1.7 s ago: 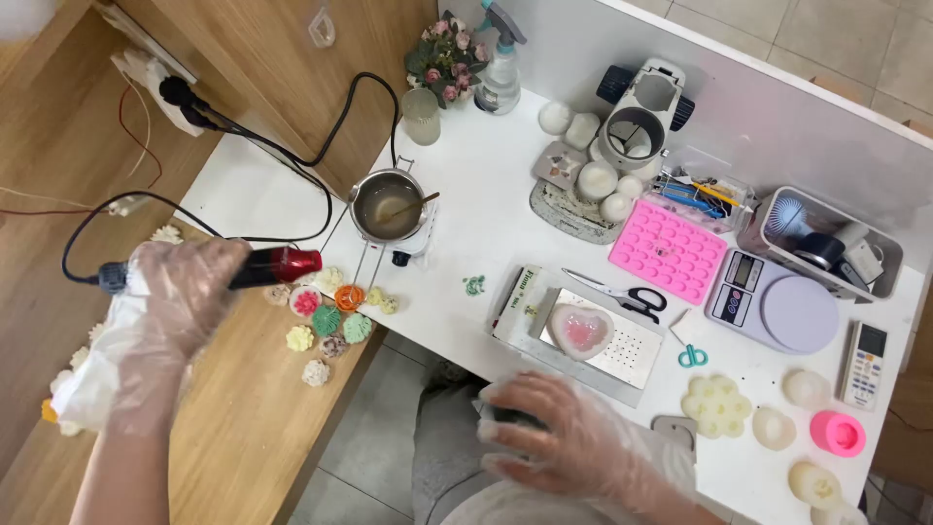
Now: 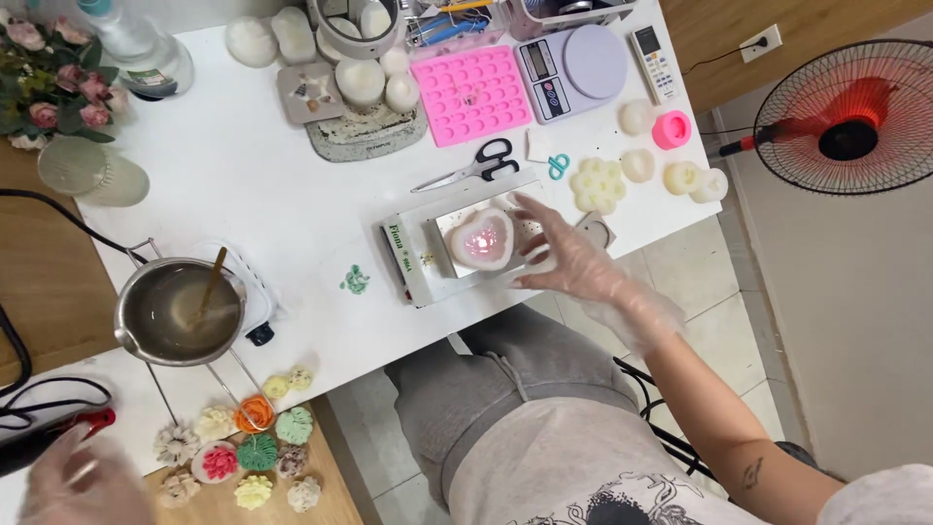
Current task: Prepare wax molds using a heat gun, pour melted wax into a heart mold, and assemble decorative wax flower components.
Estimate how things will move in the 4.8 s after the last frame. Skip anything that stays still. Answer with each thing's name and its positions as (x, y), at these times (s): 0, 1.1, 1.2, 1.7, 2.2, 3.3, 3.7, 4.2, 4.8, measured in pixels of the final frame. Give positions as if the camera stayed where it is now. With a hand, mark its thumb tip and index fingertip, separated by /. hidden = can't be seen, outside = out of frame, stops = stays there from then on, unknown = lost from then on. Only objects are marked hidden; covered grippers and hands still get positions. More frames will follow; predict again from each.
white heart-shaped silicone mold: (483, 241) (461, 243) (462, 242) (468, 240) (475, 240) (488, 243) (500, 241) (509, 244) (513, 241)
right hand: (512, 288)/(512, 192) (511, 267)/(479, 199) (513, 267)/(481, 198) (521, 270)/(495, 195) (530, 264)/(503, 199) (535, 273)/(528, 188) (545, 276)/(541, 177) (564, 277)/(569, 168) (577, 271)/(585, 166)

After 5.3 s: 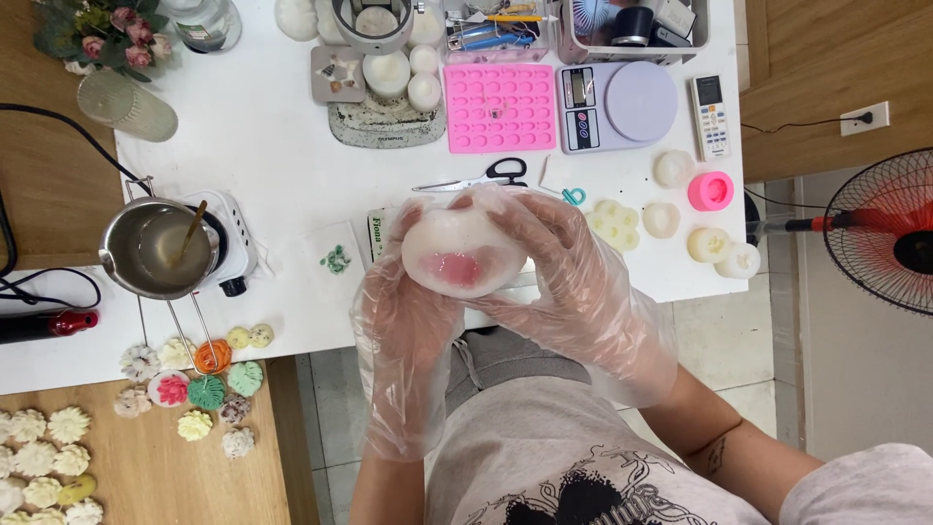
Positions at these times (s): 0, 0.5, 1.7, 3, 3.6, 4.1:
white heart-shaped silicone mold: (462, 255) (445, 238) (422, 220) (410, 230) (405, 246) (414, 264)
left hand: (384, 257)/(419, 202) (373, 243)/(400, 193) (370, 222)/(389, 176) (362, 223)/(362, 173) (348, 232)/(365, 193) (354, 253)/(381, 230)
right hand: (470, 297)/(500, 206) (460, 296)/(486, 186) (435, 284)/(451, 161) (429, 284)/(421, 186) (432, 294)/(419, 213) (451, 303)/(434, 234)

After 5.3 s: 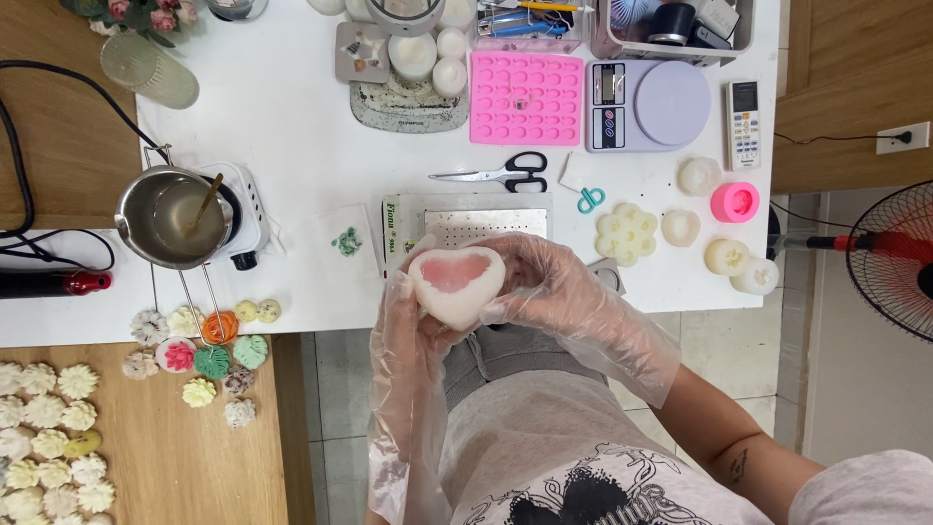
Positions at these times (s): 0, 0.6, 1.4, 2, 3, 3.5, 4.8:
white heart-shaped silicone mold: (456, 284) (458, 290) (461, 281) (470, 243) (474, 227) (464, 244) (469, 252)
left hand: (402, 275)/(428, 244) (401, 279)/(425, 250) (408, 267)/(433, 238) (419, 244)/(454, 205) (439, 218)/(441, 171) (418, 226)/(446, 215) (422, 250)/(452, 224)
right hand: (489, 313)/(474, 249) (490, 323)/(469, 259) (492, 322)/(474, 243) (491, 287)/(484, 198) (493, 280)/(486, 183) (484, 279)/(473, 217) (487, 294)/(485, 210)

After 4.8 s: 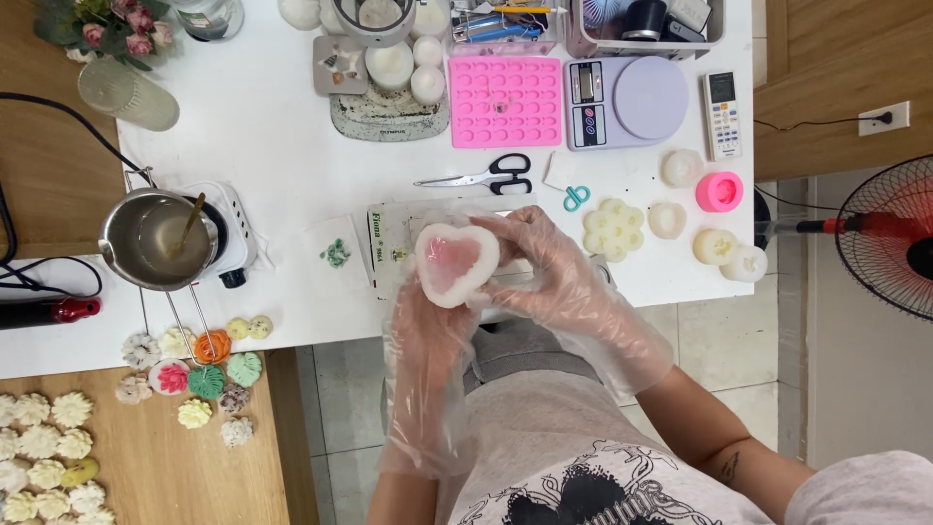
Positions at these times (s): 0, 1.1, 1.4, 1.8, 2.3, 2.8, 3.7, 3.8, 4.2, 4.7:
white heart-shaped silicone mold: (456, 262) (463, 273) (464, 268) (457, 273) (442, 267) (440, 269) (380, 290) (404, 295) (384, 292) (360, 293)
left hand: (409, 263)/(438, 234) (416, 277)/(430, 234) (432, 271)/(427, 220) (407, 264)/(440, 235) (389, 250)/(423, 224) (389, 268)/(400, 228) (340, 292)/(363, 255) (357, 294)/(376, 254) (326, 300)/(340, 246) (305, 316)/(302, 259)
right hand: (476, 304)/(469, 220) (493, 313)/(480, 226) (495, 311)/(478, 228) (485, 312)/(488, 239) (465, 316)/(471, 245) (471, 310)/(461, 228) (482, 300)/(475, 221) (482, 302)/(476, 221) (496, 283)/(492, 200) (494, 284)/(487, 204)

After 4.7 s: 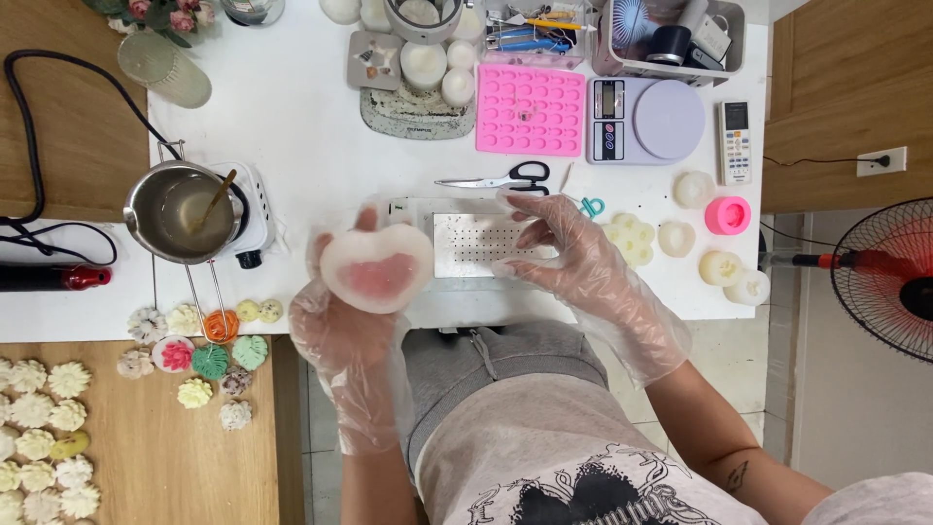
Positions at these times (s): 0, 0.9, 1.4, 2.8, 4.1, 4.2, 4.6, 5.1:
white heart-shaped silicone mold: (376, 268) (411, 246) (406, 253) (431, 250) (433, 254) (435, 255) (440, 253) (430, 253)
left hand: (321, 283)/(323, 229) (325, 272)/(322, 221) (348, 269)/(341, 218) (376, 259)/(395, 202) (393, 287)/(414, 232) (406, 282)/(423, 232) (423, 285)/(437, 235) (339, 286)/(394, 236)
right hand: (506, 274)/(508, 195) (501, 277)/(500, 200) (498, 279)/(497, 201) (497, 281)/(493, 204) (493, 246)/(471, 213) stops

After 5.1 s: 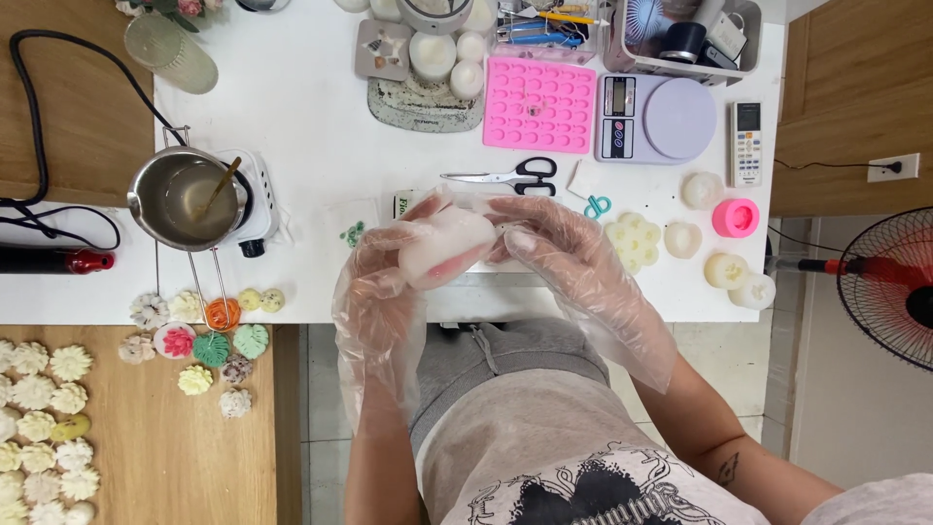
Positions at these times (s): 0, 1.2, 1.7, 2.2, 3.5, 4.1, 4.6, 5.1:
white heart-shaped silicone mold: (446, 246) (445, 247) (459, 255) (423, 234) (435, 254) stops
left hand: (356, 276)/(411, 228) (389, 218)/(424, 203) (407, 264)/(436, 219) (362, 238)/(407, 186) (402, 235)/(421, 190) (387, 238)/(419, 191) (398, 235)/(422, 193) (410, 228)/(427, 189)
right hand: (515, 238)/(494, 208) (512, 246)/(496, 195) (484, 315)/(471, 204) (464, 305)/(470, 200) (472, 294)/(470, 208) (470, 294)/(468, 210) stops

